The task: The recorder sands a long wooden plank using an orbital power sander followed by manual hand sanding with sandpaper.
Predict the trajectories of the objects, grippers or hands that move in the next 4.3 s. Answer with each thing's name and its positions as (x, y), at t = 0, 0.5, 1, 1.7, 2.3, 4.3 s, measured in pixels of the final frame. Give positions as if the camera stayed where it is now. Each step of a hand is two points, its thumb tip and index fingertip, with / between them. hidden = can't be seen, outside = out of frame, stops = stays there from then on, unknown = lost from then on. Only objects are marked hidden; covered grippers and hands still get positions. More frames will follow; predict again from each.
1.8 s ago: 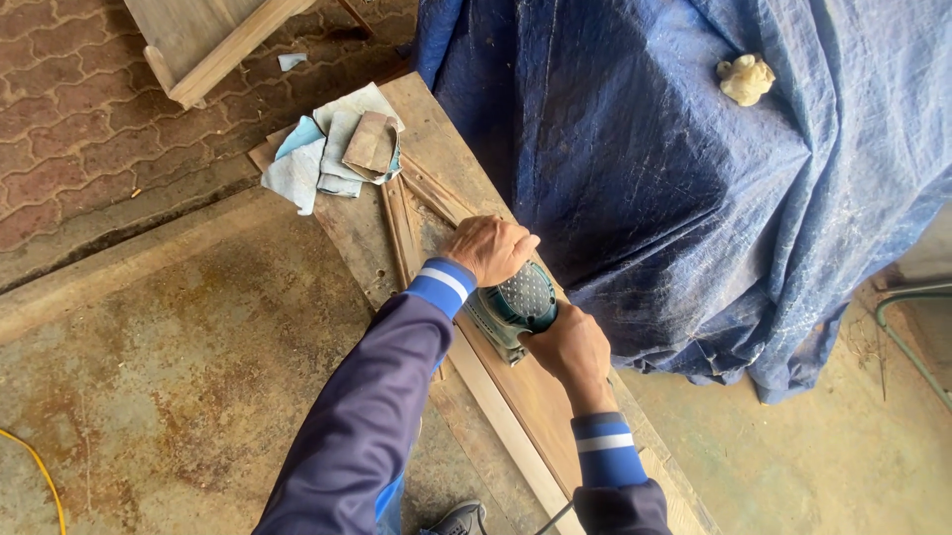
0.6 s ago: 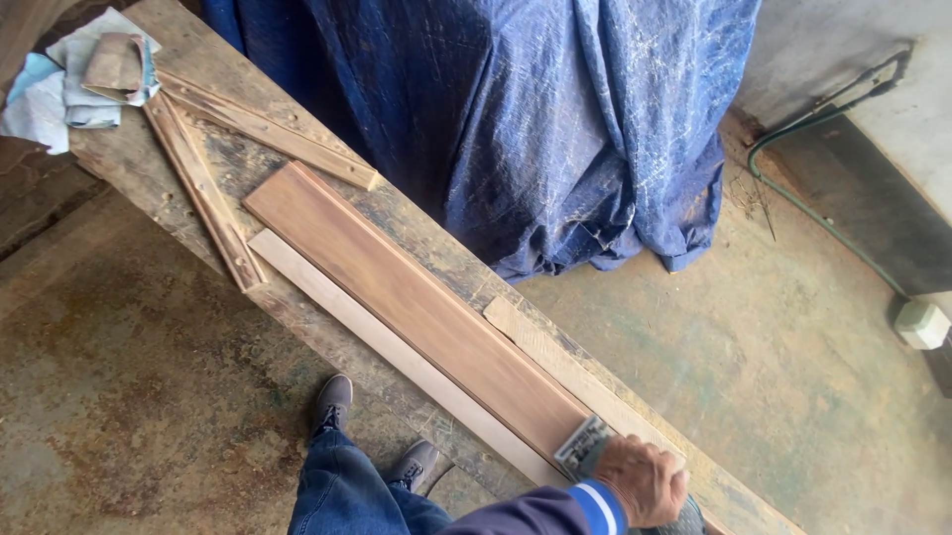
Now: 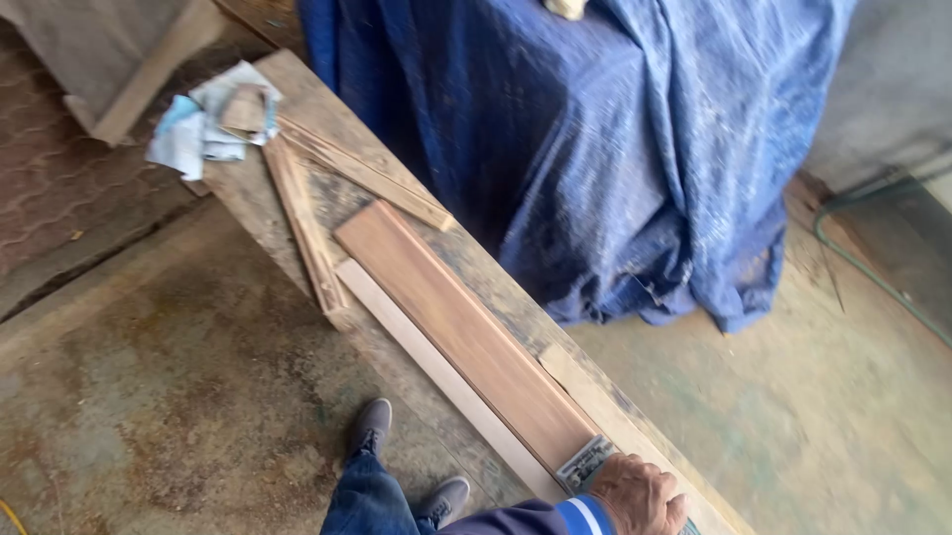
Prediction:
teal orbital power sander: (617, 487) (500, 396) (365, 256) (452, 336) (360, 272) outside
left hand: (683, 498)/(662, 493) (503, 332)/(482, 353) (362, 190)/(351, 217) (434, 262)/(415, 288) (358, 219)/(358, 228) (736, 510)/(715, 511)

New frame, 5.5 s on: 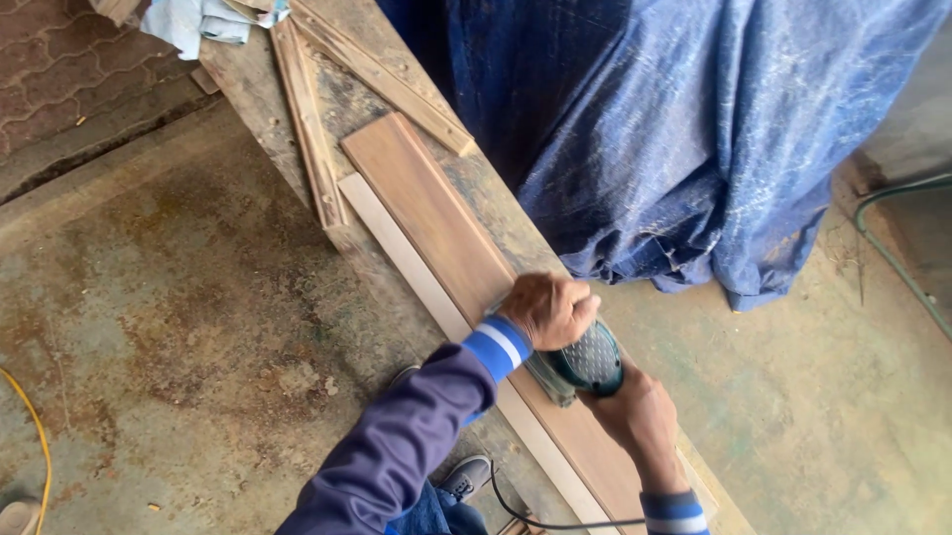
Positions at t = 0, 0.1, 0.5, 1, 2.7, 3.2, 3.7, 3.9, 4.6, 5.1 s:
teal orbital power sander: (580, 360) (608, 394) outside outside outside (663, 483) (569, 377) (512, 294) (376, 121) (501, 337)
left hand: (597, 296)/(579, 306) (629, 334)/(608, 344) (758, 496)/(727, 511) (768, 534)/outside (763, 533)/outside (735, 504)/(710, 498) (579, 317)/(557, 337) (513, 226)/(494, 249) (355, 53)/(361, 63) (489, 269)/(490, 288)
right hand: (578, 387)/(600, 367) (607, 424)/(629, 408) outside outside unknown

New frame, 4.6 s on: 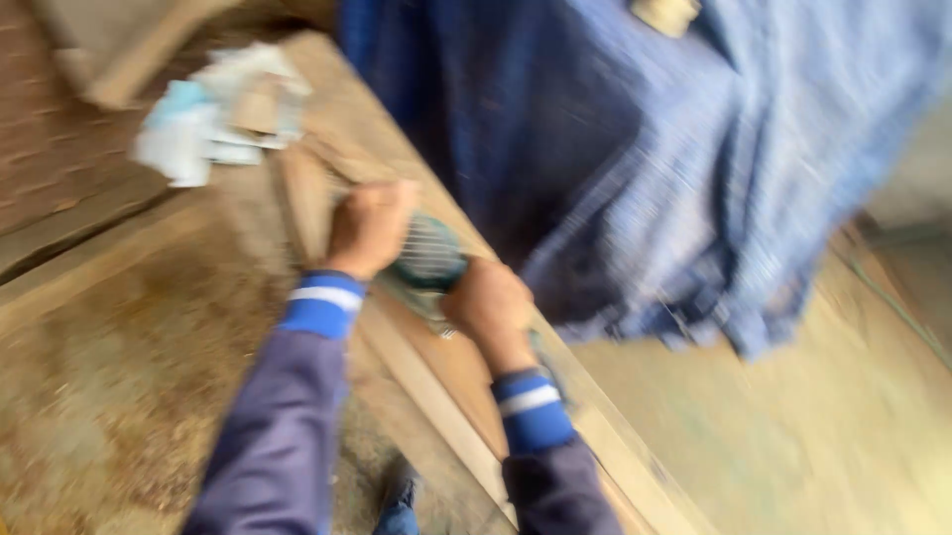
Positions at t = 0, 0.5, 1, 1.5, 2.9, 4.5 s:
teal orbital power sander: (425, 259) (561, 473) outside outside outside outside
left hand: (406, 197)/(408, 201) (548, 406)/(544, 416) outside outside outside outside
right hand: (456, 299)/(466, 282) (586, 522)/(598, 502) outside outside outside outside

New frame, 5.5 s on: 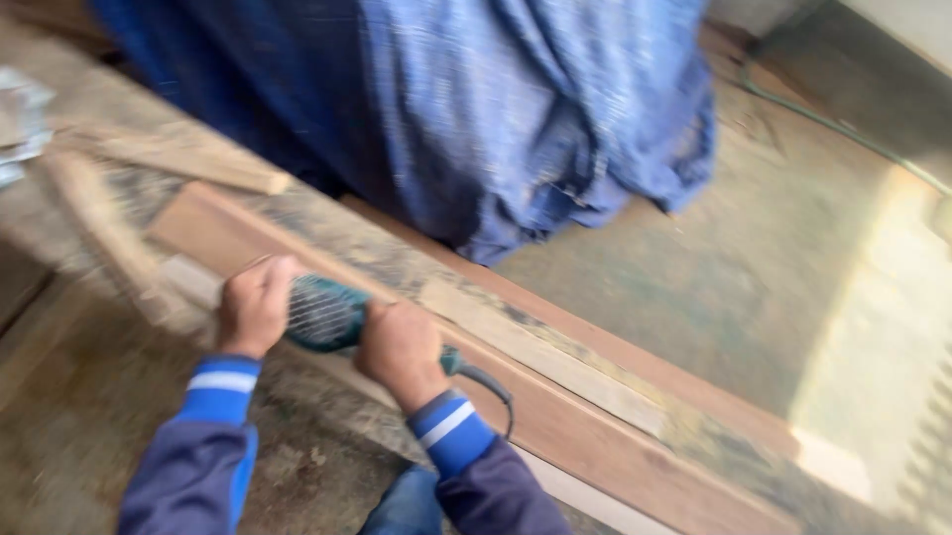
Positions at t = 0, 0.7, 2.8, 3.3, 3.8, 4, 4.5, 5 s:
teal orbital power sander: (324, 315) (661, 455) hidden hidden hidden hidden hidden hidden
left hand: (286, 261)/(301, 272) (644, 389)/(635, 408) outside/(368, 522) unknown
right hand: (371, 345)/(379, 323) (673, 482)/(677, 449) unknown

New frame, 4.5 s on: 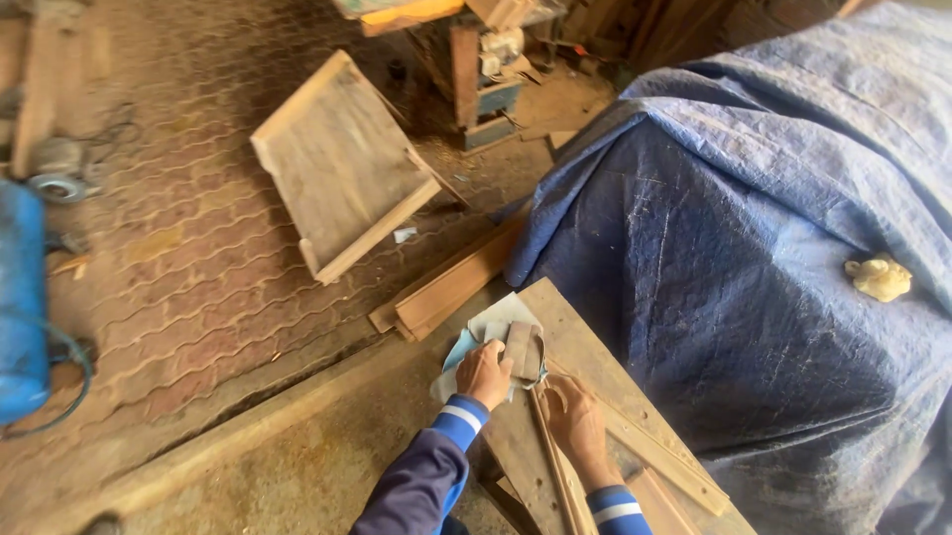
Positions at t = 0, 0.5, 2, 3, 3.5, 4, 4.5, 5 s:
folded brown sandpaper: (522, 349) hidden outside outside outside outside outside outside
left hand: (509, 360)/(506, 351) (495, 305)/(518, 288) outside outside outside outside outside outside
right hand: (547, 392)/(548, 378) (515, 331)/(517, 312) outside outside outside outside outside outside

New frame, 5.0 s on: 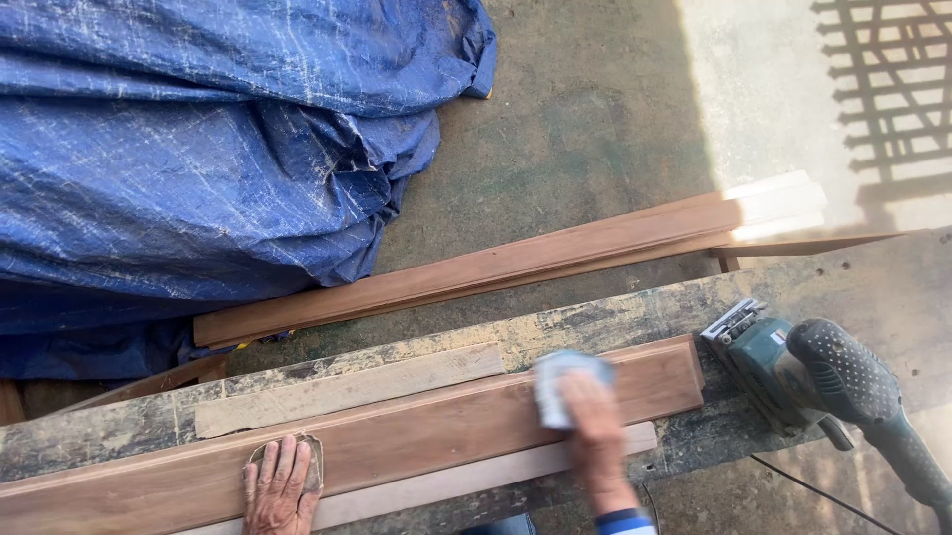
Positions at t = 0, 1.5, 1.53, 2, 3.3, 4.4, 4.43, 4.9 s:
folded brown sandpaper: (289, 467) (520, 406) (495, 412) (415, 437) (415, 435) (412, 441) stops
folded blue-grey sandpaper: (571, 388) (645, 385) (645, 383) (650, 364) (657, 394) (572, 386) (531, 408) (548, 387)
left hand: (320, 487)/(305, 449) (531, 437)/(542, 392) (507, 444)/(518, 400) (424, 474)/(436, 430) stops
right hand: (569, 407)/(558, 385) (646, 410)/(636, 376) (646, 411)/(637, 376) (631, 383)/(621, 357) (626, 410)/(631, 389) (575, 402)/(573, 382) (541, 420)/(538, 400) (556, 399)/(551, 377)

